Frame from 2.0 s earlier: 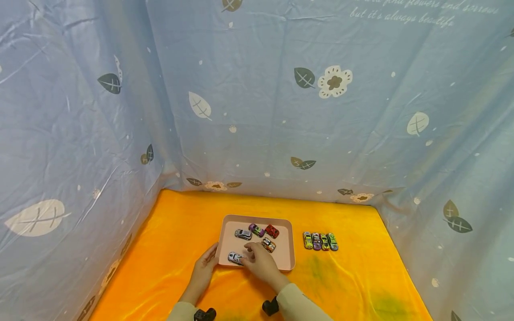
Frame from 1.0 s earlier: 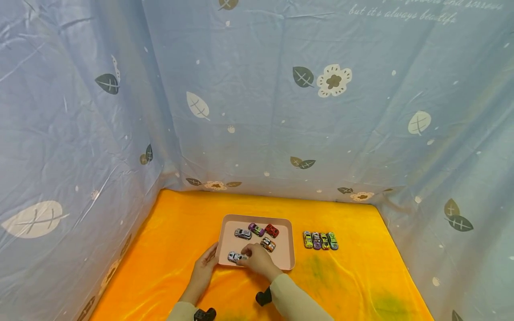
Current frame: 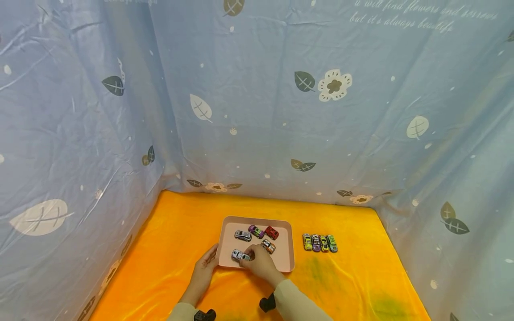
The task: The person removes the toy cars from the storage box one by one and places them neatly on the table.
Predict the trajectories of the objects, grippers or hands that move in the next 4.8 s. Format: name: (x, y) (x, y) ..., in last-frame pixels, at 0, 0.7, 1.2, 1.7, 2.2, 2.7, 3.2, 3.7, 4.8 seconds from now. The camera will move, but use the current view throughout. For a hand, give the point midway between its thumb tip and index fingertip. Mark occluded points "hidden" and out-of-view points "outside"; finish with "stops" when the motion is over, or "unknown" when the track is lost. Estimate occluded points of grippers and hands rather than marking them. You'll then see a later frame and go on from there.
white and blue toy car: (240, 256) (268, 243) (282, 238) (300, 239) (319, 238) (334, 239) (344, 243) (340, 242) (339, 241)
right hand: (244, 261) (271, 249) (285, 244) (303, 244) (322, 243) (338, 244) (348, 250) (346, 248) (345, 246)

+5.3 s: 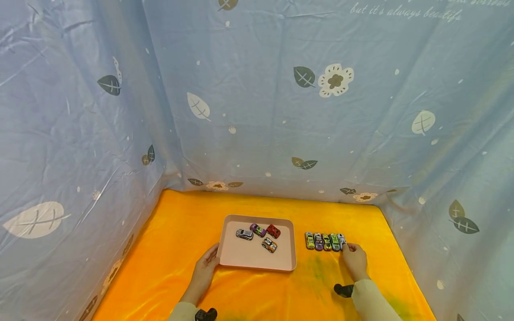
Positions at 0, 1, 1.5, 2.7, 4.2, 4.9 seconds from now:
white and orange toy car: (270, 245) (270, 245) (270, 245) (270, 245) (270, 241) (293, 236)
right hand: (349, 247) (324, 233) (300, 234) (272, 242) (272, 245) (295, 241)

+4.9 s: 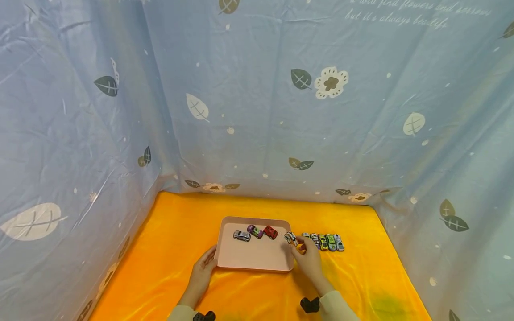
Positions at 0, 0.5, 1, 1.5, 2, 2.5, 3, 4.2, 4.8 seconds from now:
white and orange toy car: (292, 239) (308, 253) (310, 259) (310, 258) (309, 257) (309, 257) (309, 257) hidden hidden
right hand: (294, 244) (311, 257) (313, 262) (313, 262) (312, 261) (312, 262) (313, 263) (301, 241) (285, 229)

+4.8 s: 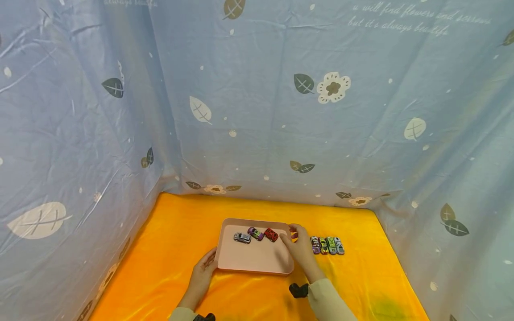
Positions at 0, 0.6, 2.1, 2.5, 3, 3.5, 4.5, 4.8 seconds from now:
red toy car: (271, 235) (272, 234) (271, 238) (275, 234) (289, 230) (304, 234) (325, 250) (325, 256)
right hand: (286, 231) (271, 233) (273, 242) (275, 237) (291, 233) (304, 236) (325, 252) (326, 259)

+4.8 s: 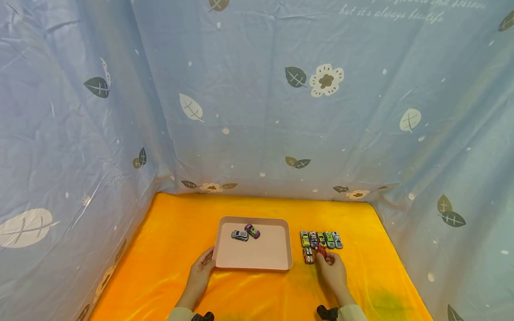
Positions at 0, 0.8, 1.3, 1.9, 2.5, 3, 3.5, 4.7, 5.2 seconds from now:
right hand: (324, 255) (322, 257) (324, 259) (324, 259) (325, 255) (311, 244) (293, 241) (274, 239) (266, 239)

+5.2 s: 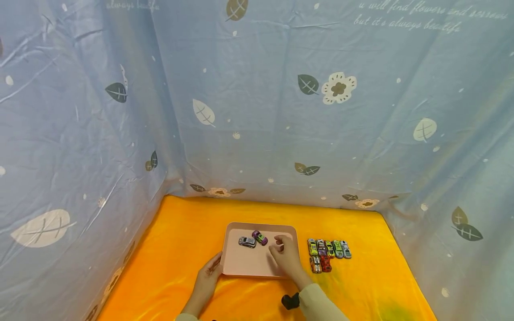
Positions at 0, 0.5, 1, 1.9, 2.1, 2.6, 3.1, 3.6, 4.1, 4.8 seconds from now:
purple and green toy car: (259, 238) (259, 238) (260, 237) (260, 237) (261, 238) (266, 249) (267, 248) (271, 250) (290, 244) (317, 250)
right hand: (274, 244) (269, 244) (267, 243) (265, 245) (266, 247) (271, 258) (269, 255) (274, 257) (291, 251) (319, 256)

